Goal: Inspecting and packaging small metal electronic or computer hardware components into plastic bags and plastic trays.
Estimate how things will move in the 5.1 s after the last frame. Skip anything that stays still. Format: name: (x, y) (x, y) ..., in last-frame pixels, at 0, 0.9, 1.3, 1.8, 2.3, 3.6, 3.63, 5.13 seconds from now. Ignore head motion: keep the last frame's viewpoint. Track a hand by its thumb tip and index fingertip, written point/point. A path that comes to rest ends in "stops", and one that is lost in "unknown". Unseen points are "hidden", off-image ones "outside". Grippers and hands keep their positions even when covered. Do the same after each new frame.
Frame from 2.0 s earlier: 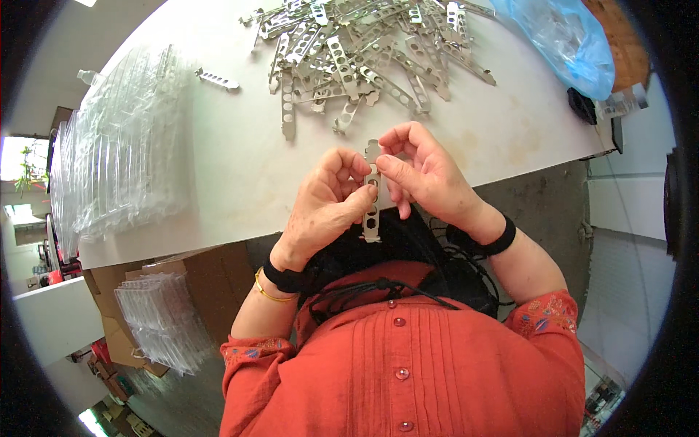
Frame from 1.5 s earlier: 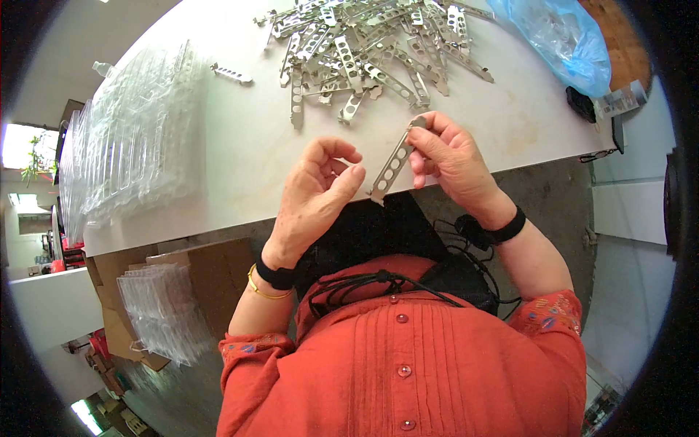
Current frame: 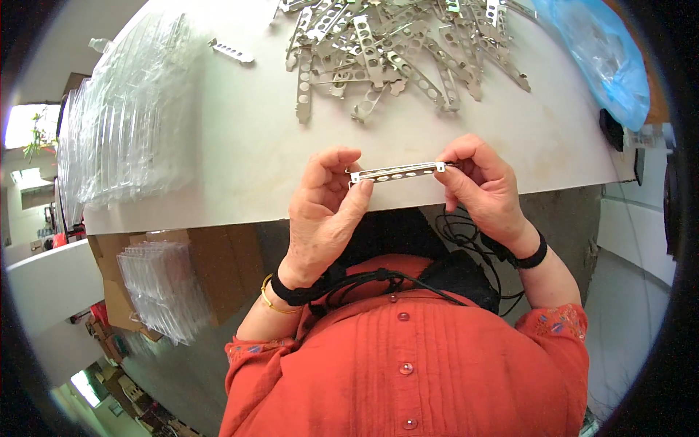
stacked perforated metal brackets: (400, 172) (394, 178) (393, 175) (394, 183) (402, 197) (390, 172) (390, 172) (361, 179)
small clear plastic bag: hidden hidden hidden hidden hidden (587, 39) (585, 37) (426, 163)
left hand: (367, 185)/(355, 151) (357, 186)/(359, 174) (360, 184)/(362, 175) (362, 195)/(363, 188) (372, 206)/(373, 201) (382, 181)/(388, 191) (383, 181)/(388, 191) (350, 193)/(371, 203)
right hand: (442, 172)/(442, 162) (424, 184)/(425, 171) (422, 178)/(427, 172) (421, 181)/(425, 176) (429, 196)/(435, 188) (579, 49)/(587, 41) (580, 50)/(588, 41) (466, 173)/(481, 160)

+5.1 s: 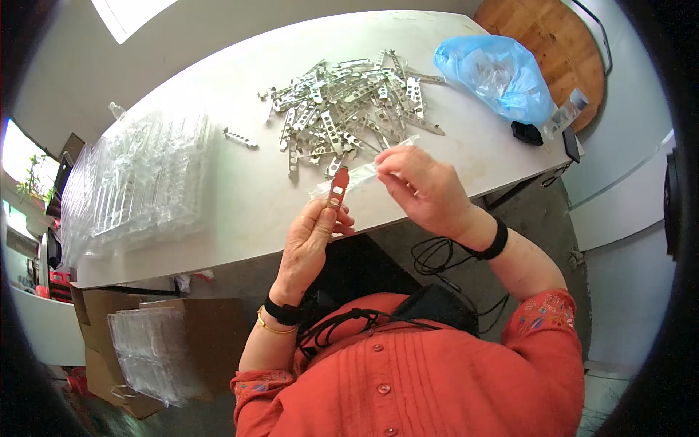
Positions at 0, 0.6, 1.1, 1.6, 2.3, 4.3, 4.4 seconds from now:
stacked perforated metal brackets: (334, 200) (319, 205) (337, 214) (337, 216) (365, 236) (359, 213) (359, 211)
small clear plastic bag: (366, 172) (368, 184) (380, 184) (388, 187) (396, 215) (380, 156) (380, 155)
left hand: (329, 208)/(343, 217) (317, 213)/(329, 226) (332, 220)/(342, 235) (333, 221)/(340, 237) (350, 237)/(351, 245) (359, 218)/(367, 234) (360, 217)/(367, 233)
right hand: (389, 173)/(393, 160) (411, 161)/(401, 164) (422, 153)/(418, 156) (429, 150)/(422, 153) (429, 171)/(421, 167) (373, 179)/(369, 181) (371, 185)/(368, 187)

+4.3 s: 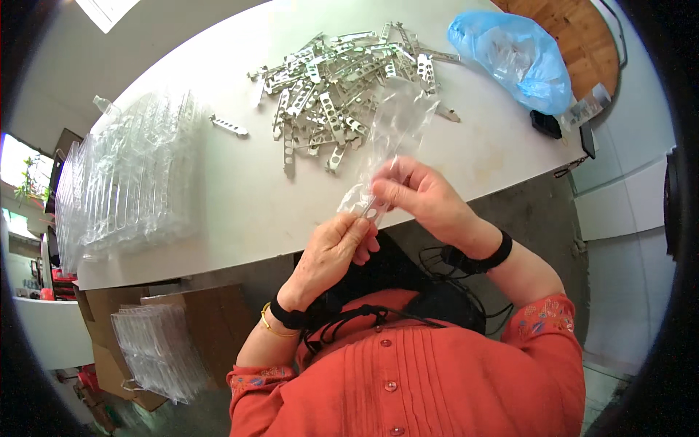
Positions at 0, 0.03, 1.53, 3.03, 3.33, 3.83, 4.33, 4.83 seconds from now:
stacked perforated metal brackets: (365, 212) (364, 210) (378, 202) (377, 193) (382, 199) (392, 205) (392, 211) (379, 218)
small clear plastic bag: (390, 147) (390, 146) (384, 188) (373, 203) (376, 207) (388, 206) (390, 214) (376, 219)
left hand: (365, 219)/(373, 235) (365, 218)/(373, 234) (361, 221)/(357, 195) (353, 225)/(354, 203) (357, 229)/(361, 209) (364, 228)/(364, 218) (370, 228)/(368, 210) (352, 217)/(361, 214)
right hand: (382, 177)/(376, 178) (379, 185)/(375, 185) (372, 240)/(362, 232) (378, 216)/(361, 217) (378, 227)/(370, 232) (414, 191)/(404, 179) (406, 204)/(403, 203) (408, 206)/(402, 203)

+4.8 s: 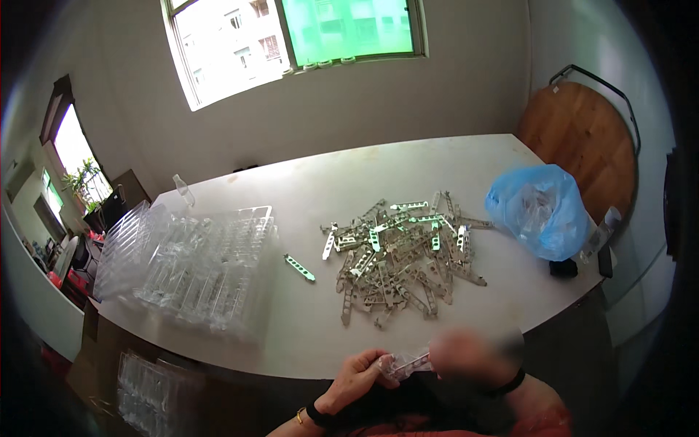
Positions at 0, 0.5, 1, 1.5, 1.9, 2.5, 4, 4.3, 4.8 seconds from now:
stacked perforated metal brackets: (410, 363) (414, 356) (453, 331) (464, 327) (459, 321) (453, 324) (426, 338) (421, 340) (412, 353)
small clear plastic bag: (407, 364) (411, 359) (437, 336) (453, 332) (446, 327) (441, 331) (402, 344) (404, 347) (411, 355)
left hand: (388, 361)/(396, 359) (392, 366)/(389, 359) (365, 358)/(368, 350) unknown
right hand: (433, 356)/(429, 354) (440, 345)/(437, 347) (474, 326)/(472, 328) (481, 322)/(482, 323) (474, 317)/(476, 318) (471, 316)/(471, 318) (446, 329)/(442, 324) (439, 334)/(437, 329) (424, 354)/(422, 350)

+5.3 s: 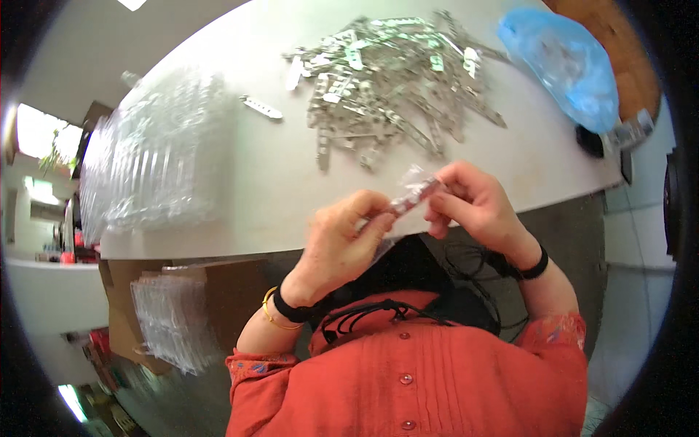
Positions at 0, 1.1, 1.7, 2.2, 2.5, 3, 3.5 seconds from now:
stacked perforated metal brackets: (404, 204) (104, 150) (143, 153) (144, 152) (141, 156) (141, 156) hidden
small clear plastic bag: (402, 205) (105, 152) (143, 153) (144, 152) (141, 156) (141, 156) hidden
left hand: (390, 219)/(391, 212) (108, 158)/(111, 160) (149, 166)/(149, 169) (151, 165)/(150, 167) (138, 187)/(134, 187) (142, 193)/(141, 191) (272, 212)/(264, 200)
right hand: (438, 199)/(435, 195) (510, 159)/(507, 162) stops

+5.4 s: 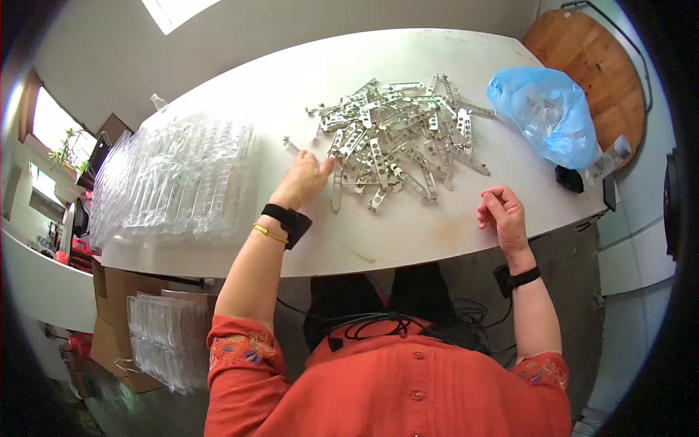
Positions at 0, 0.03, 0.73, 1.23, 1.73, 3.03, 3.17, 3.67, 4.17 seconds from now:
perforated metal bracket: (299, 151) (307, 150) (316, 160) stops
perforated metal bracket: (337, 186) (337, 186) (341, 181) (350, 175) (334, 190) (333, 210) (358, 223) (363, 231) (361, 228)
left hand: (332, 163)/(310, 161) (338, 165)/(317, 163) (339, 186)/(331, 179) (358, 200)/(357, 180) (334, 222)/(323, 203) (326, 221)/(326, 218) (338, 238)/(339, 234) (339, 236)/(342, 224) (337, 238)/(335, 225)

